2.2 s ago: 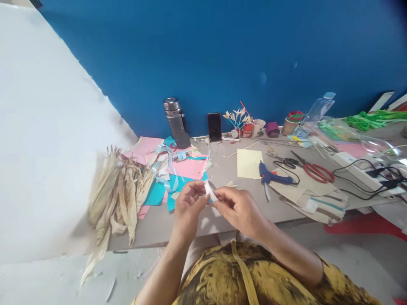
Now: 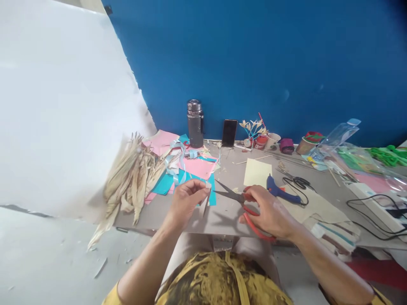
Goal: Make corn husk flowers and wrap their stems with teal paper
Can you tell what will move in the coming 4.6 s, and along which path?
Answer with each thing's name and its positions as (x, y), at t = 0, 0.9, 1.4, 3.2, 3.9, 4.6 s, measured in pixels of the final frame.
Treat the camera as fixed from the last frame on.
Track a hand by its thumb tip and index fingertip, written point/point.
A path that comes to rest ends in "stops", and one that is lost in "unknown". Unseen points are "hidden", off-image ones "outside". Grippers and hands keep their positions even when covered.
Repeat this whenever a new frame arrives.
white tape roll: (206, 198) (206, 209) (207, 208) (227, 190) (206, 178) (205, 178)
red-handled scissors: (247, 206) (234, 208) (234, 209) (323, 189) (325, 197) (325, 197)
short white tape strip: hidden hidden hidden hidden (231, 189) (223, 213)
left hand: (210, 189)/(206, 191) (208, 191)/(205, 191) (209, 192)/(212, 191) (227, 185)/(220, 189) (211, 195)/(210, 199) (218, 216)/(219, 218)
right hand: (240, 216)/(243, 197) (231, 213)/(237, 202) (231, 215)/(238, 207) (318, 189)/(320, 194) (235, 186)/(238, 194) (231, 207)/(231, 212)

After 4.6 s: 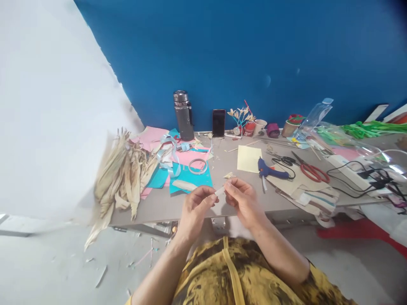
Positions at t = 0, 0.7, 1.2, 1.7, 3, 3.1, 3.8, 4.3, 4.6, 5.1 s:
short white tape strip: (219, 191) (216, 196) (206, 190) (210, 195) (208, 199) stops
left hand: (215, 195)/(216, 197) (210, 198)/(210, 203) (201, 192)/(201, 200) (206, 200)/(208, 202) (210, 202)/(209, 206) (210, 202)/(209, 206) (209, 203)/(209, 207) (208, 202)/(208, 206) stops
right hand: (226, 184)/(226, 190) (240, 180)/(240, 190) (217, 190)/(210, 192) (213, 188)/(217, 199) (209, 195)/(213, 203) stops

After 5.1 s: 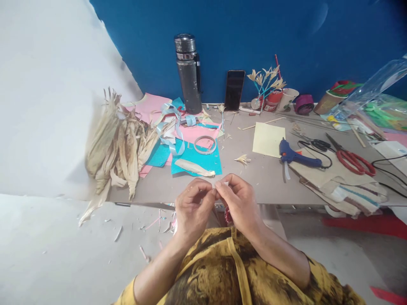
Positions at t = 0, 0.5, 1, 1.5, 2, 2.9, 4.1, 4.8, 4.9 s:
short white tape strip: (214, 186) (211, 205) (216, 199) (218, 198) (231, 213) (228, 211) (228, 210) (225, 202) (225, 199)
left hand: (213, 190)/(213, 196) (210, 192)/(209, 197) (217, 194)/(214, 192) (215, 193)/(211, 196) (233, 203)/(226, 205) (232, 202)/(223, 203) (231, 200)/(222, 203) (226, 192)/(221, 196) (224, 187)/(219, 192)
right hand: (215, 181)/(221, 190) (225, 178)/(225, 182) (217, 190)/(222, 192) (236, 188)/(231, 193) (235, 204)/(235, 210) (231, 201)/(233, 209) (230, 200)/(230, 206) (226, 193)/(229, 201) (225, 189)/(227, 198)

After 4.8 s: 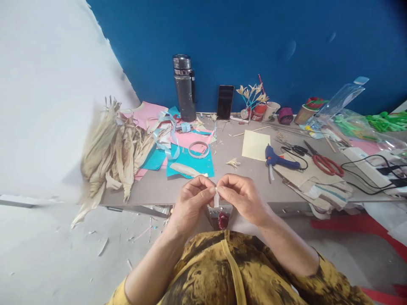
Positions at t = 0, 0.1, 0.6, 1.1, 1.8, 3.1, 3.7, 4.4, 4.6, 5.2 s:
short white tape strip: (216, 197) (216, 194) (208, 180) (224, 162) (224, 145) (234, 154) (233, 162) (233, 160) (235, 165) (231, 179)
left hand: (217, 188)/(212, 192) (215, 184)/(211, 189) (207, 170)/(203, 176) (218, 153)/(211, 160) (202, 139)/(204, 150) (225, 148)/(223, 159) (232, 161)/(228, 164) (230, 161)/(227, 167) (237, 165)/(232, 171) (238, 164)/(231, 170)
right hand: (217, 189)/(219, 197) (216, 185)/(218, 194) (210, 170)/(210, 182) (219, 172)/(224, 162) (236, 147)/(226, 145) (241, 154)/(243, 161) (235, 162)/(238, 170) (236, 161)/(234, 163) (236, 163)/(238, 171) (235, 177)/(239, 180)

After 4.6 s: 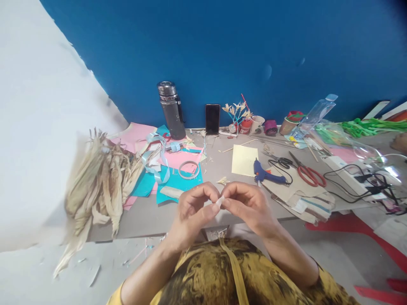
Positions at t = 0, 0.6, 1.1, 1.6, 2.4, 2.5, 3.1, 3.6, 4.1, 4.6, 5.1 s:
short white tape strip: (219, 202) (216, 217) (215, 215) (215, 217) (215, 213) (215, 213) (215, 216) (217, 216) (219, 217) (220, 216) (223, 215)
left hand: (221, 204)/(217, 209) (221, 204)/(217, 206) (221, 204)/(218, 207) (222, 204)/(217, 207) (220, 200)/(217, 208) (221, 203)/(217, 207) (220, 208)/(216, 210) (223, 205)/(221, 211) (224, 201)/(223, 215) (224, 202)/(221, 211) (225, 208)/(224, 210)
right hand: (220, 200)/(223, 206) (221, 213)/(225, 215) (220, 211)/(225, 215) (221, 212)/(226, 215) (221, 210)/(223, 215) (222, 211)/(223, 216) (223, 213)/(224, 218) (224, 214)/(225, 220) (224, 211)/(227, 217) (223, 207)/(228, 208) (224, 206)/(229, 206)

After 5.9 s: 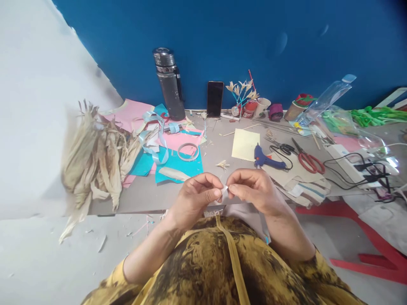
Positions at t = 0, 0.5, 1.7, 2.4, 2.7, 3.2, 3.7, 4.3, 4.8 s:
short white tape strip: (225, 191) (226, 192) (223, 196) (222, 196) (220, 194) (219, 192) (216, 192) (223, 197) (223, 200)
left hand: (224, 193)/(219, 189) (226, 194)/(221, 193) (223, 194)/(220, 199) (225, 196)/(219, 198) (221, 193)/(218, 199) (218, 191)/(215, 197) (219, 193)/(215, 199) (223, 200)/(220, 204) (217, 201)/(217, 207)
right hand: (228, 189)/(230, 195) (228, 190)/(231, 196) (225, 191)/(226, 197) (225, 194)/(228, 200) (224, 192)/(227, 199) (225, 189)/(227, 195) (235, 179)/(226, 185) (232, 182)/(227, 197) (235, 180)/(212, 195)

